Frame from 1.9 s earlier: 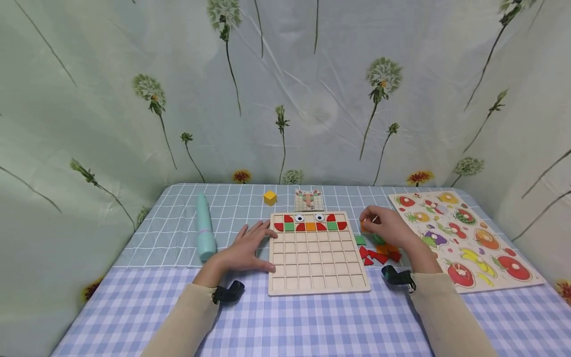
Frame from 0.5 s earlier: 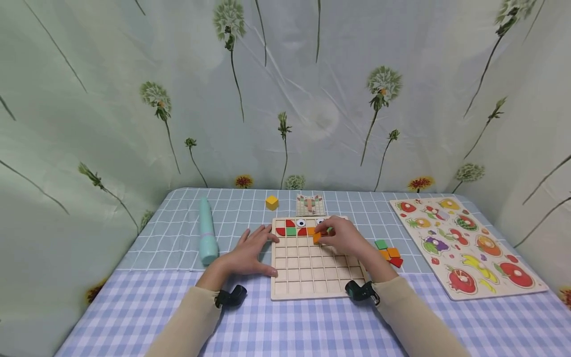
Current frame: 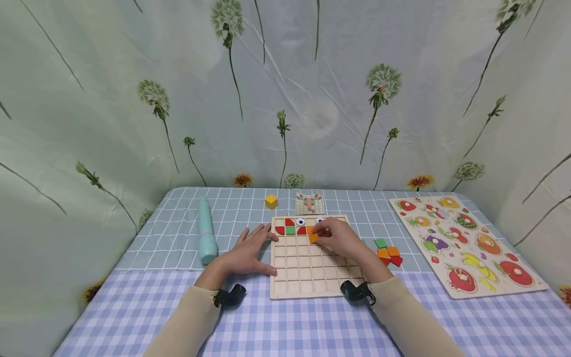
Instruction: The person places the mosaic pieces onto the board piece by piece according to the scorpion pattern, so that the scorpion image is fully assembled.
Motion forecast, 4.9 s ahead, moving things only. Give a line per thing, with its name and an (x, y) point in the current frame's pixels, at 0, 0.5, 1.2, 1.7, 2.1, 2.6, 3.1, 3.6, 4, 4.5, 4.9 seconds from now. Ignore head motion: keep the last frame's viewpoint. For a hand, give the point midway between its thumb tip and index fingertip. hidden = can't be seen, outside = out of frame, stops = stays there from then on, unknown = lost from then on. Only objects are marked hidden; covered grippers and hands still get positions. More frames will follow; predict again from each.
orange square tile: (383, 253) (383, 253) (383, 253) (383, 253) (383, 253) (383, 253) (383, 253) (383, 253) (381, 250) (370, 240) (363, 233)
right hand: (311, 238) (311, 241) (313, 247) (313, 244) (318, 247) (340, 243) (365, 244) (380, 253) (379, 253) (369, 241) (361, 233)

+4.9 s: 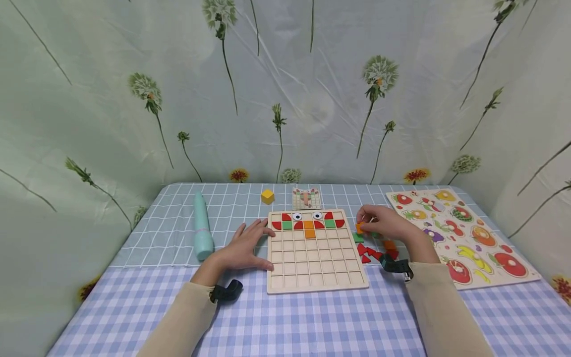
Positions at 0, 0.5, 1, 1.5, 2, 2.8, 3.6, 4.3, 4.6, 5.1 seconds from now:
orange square tile: (360, 228) (340, 231) (326, 238) (317, 245) (313, 245) stops
orange square tile: (390, 245) (390, 245) (390, 245) (390, 245) (390, 245) hidden (387, 244) (388, 242) (380, 239) (365, 235)
right hand: (358, 227) (339, 232) (325, 240) (317, 246) (313, 246) (330, 237) (387, 246) (387, 246) (379, 237) (363, 237)

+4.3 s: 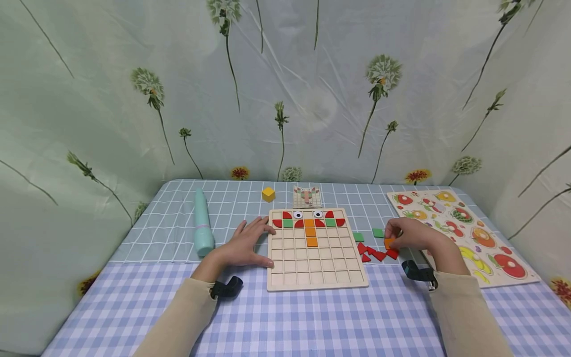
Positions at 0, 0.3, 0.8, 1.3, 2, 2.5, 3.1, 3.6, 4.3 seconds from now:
orange square tile: (389, 242) (380, 238) (366, 235) (352, 238) (339, 242) (327, 248) (319, 251) (314, 253) (313, 253)
right hand: (387, 245) (380, 237) (364, 236) (350, 239) (338, 244) (328, 250) (319, 253) (315, 256) (321, 262)

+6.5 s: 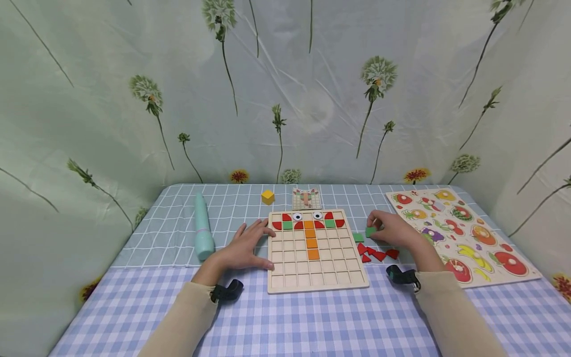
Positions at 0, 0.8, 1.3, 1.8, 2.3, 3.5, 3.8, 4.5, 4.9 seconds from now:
green square tile: (370, 231) (352, 228) (340, 227) (330, 232) (325, 233) stops
right hand: (368, 233) (349, 231) (338, 228) (330, 234) (325, 234) (332, 232) (342, 231) (356, 239) (357, 236)

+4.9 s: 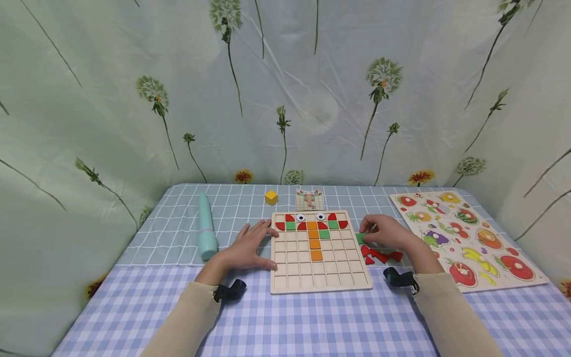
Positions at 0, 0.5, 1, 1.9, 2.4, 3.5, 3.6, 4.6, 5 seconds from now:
green square tile: (360, 238) (359, 232) (353, 230) (318, 229) (307, 232) (302, 236) stops
right hand: (360, 237) (357, 230) (352, 230) (316, 228) (303, 233) (301, 235) (301, 236) (334, 236) (352, 242)

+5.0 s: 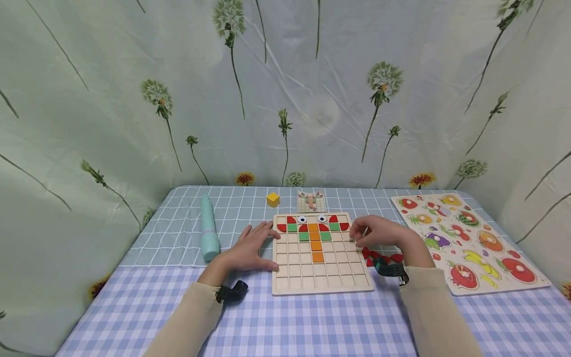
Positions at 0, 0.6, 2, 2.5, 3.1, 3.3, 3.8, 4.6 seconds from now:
red quarter-circle tile: (366, 253) (366, 252) (348, 240) (336, 244) (310, 241) (306, 243) stops
right hand: (353, 244) (364, 253) (341, 237) (327, 241) (304, 239) (301, 241) (299, 245) (301, 248)

